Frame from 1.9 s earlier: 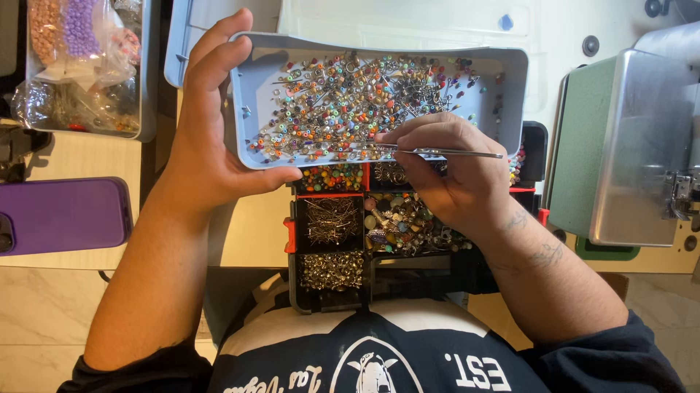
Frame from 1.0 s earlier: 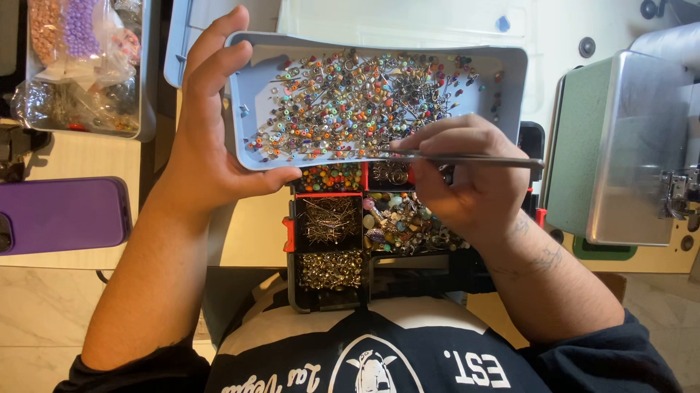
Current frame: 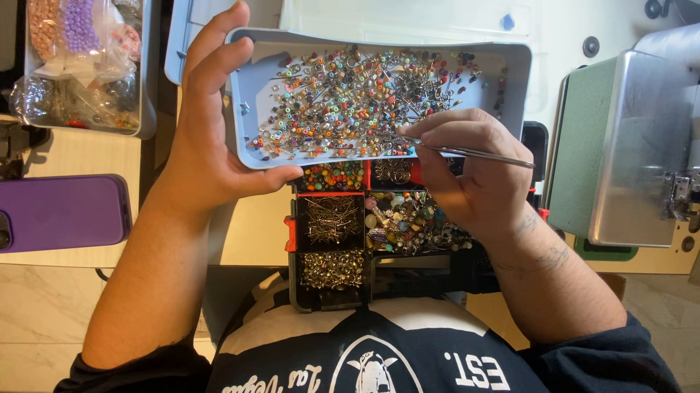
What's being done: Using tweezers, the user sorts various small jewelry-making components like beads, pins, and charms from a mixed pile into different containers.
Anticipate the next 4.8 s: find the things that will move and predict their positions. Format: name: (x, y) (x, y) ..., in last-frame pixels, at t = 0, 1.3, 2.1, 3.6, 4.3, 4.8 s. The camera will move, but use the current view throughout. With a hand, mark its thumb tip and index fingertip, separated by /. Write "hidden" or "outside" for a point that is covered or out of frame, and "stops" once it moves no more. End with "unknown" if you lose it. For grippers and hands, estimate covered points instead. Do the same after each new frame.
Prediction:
metal tweezers: (457, 151) (434, 189) (397, 166) (451, 139) (434, 124) (511, 89)
right hand: (419, 143)/(429, 142) (401, 188)/(412, 182) (369, 166)/(377, 159) (411, 131)/(418, 127) (399, 123)/(408, 118) (459, 84)/(473, 80)

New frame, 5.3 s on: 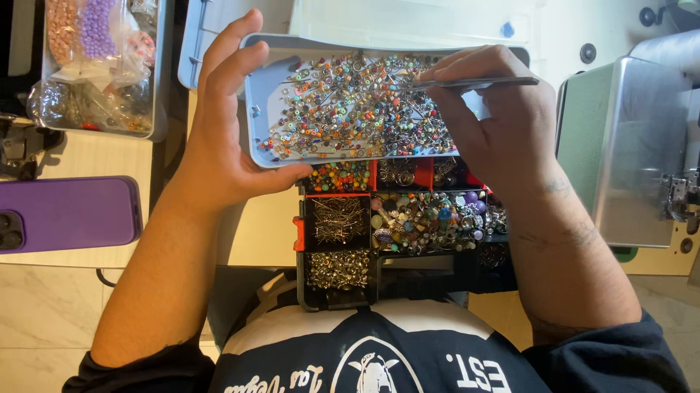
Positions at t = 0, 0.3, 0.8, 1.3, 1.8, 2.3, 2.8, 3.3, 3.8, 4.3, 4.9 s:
metal tweezers: (470, 83) (486, 119) (456, 157) (546, 128) (509, 129) (527, 151) (521, 144) (509, 134) (527, 130) (436, 201) (492, 130)
right hand: (431, 83)/(439, 78) (435, 127)/(445, 120) (409, 168)/(420, 152) (500, 135)/(499, 131) (464, 137)/(474, 129) (466, 151)/(477, 149) (469, 144)/(477, 138) (472, 137)/(481, 131) (487, 129)/(495, 125) (404, 202)/(405, 191) (448, 123)/(457, 121)

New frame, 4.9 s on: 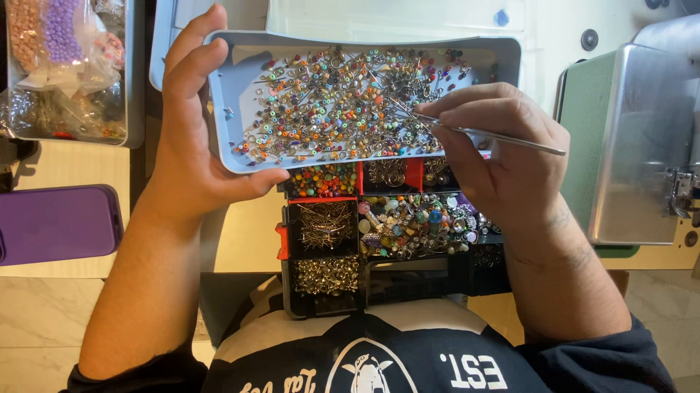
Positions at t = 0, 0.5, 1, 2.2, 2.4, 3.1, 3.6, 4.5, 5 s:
metal tweezers: (481, 132) (464, 113) (464, 113) (439, 124) (460, 134) (470, 146) (451, 147) (450, 170) (432, 177)
right hand: (435, 125)/(444, 122) (423, 107)/(433, 105) (421, 107)/(432, 106) (402, 117)/(413, 114) (408, 130)/(423, 124) (418, 150)/(429, 146) (409, 149)/(419, 147) (406, 180)/(412, 169) (401, 185)/(405, 178)

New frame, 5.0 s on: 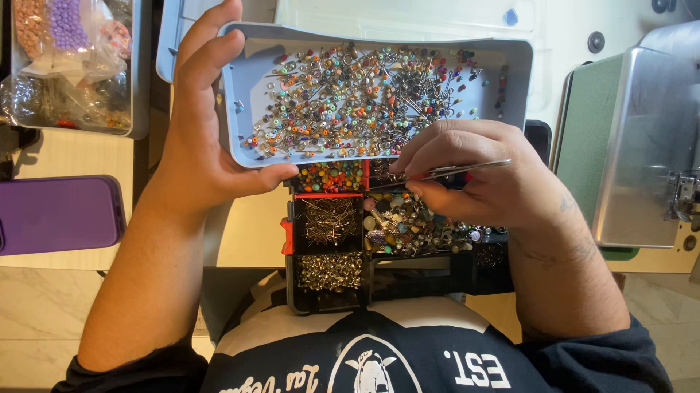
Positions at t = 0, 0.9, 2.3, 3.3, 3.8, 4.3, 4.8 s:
metal tweezers: (440, 175) (468, 148) (473, 166) (466, 162) (463, 150) (460, 152) (468, 152)
right hand: (409, 182)/(413, 175) (423, 147)/(432, 146) (427, 173)/(441, 168) (422, 168)/(432, 160) (421, 155)/(431, 153) (419, 155)/(426, 155) (425, 150)/(433, 149)

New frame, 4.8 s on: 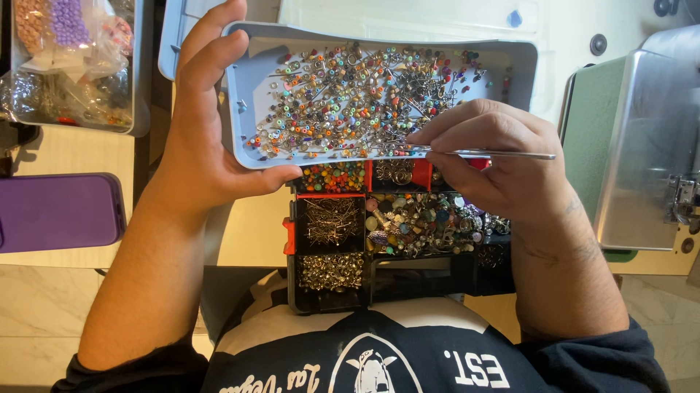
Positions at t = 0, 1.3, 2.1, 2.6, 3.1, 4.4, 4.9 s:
metal tweezers: (472, 153) (488, 165) (486, 144) (502, 155) (483, 143) (463, 159) (508, 158)
right hand: (429, 150)/(437, 150) (440, 175)/(456, 170) (440, 145)/(452, 144) (448, 166)/(465, 164) (436, 145)/(448, 141) (415, 157)/(439, 153) (454, 155)/(473, 152)

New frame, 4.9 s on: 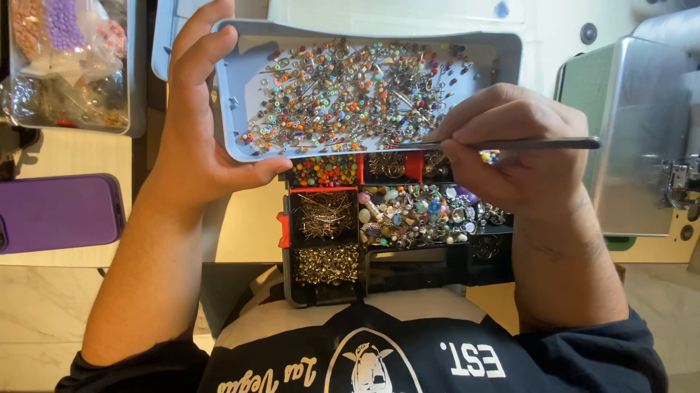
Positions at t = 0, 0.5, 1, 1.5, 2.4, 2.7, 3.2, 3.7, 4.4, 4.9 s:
light blue tray of mixed beads: (367, 90) (263, 78) (248, 75) (385, 104) (376, 104) stops
metal tweezers: (492, 145) (589, 224) (532, 215) (547, 129) (543, 89) (574, 83) (594, 85) (566, 136) (578, 134) (513, 56)
left hand: (289, 161)/(231, 36) (185, 174)/(75, 53) (175, 177)/(62, 67) (295, 174)/(244, 57) (291, 174)/(244, 47) (292, 170)/(250, 43) (296, 172)/(254, 41) (297, 169)/(251, 42) (298, 167)/(250, 45) (303, 171)/(253, 49)
right hand: (440, 144)/(458, 141) (525, 227)/(546, 222) (489, 219)/(504, 209) (550, 138)/(551, 118) (514, 83)/(544, 77) (552, 74)/(585, 70) (574, 73)/(609, 66) (531, 138)/(570, 124) (535, 133)/(578, 118) (484, 53)/(520, 44)

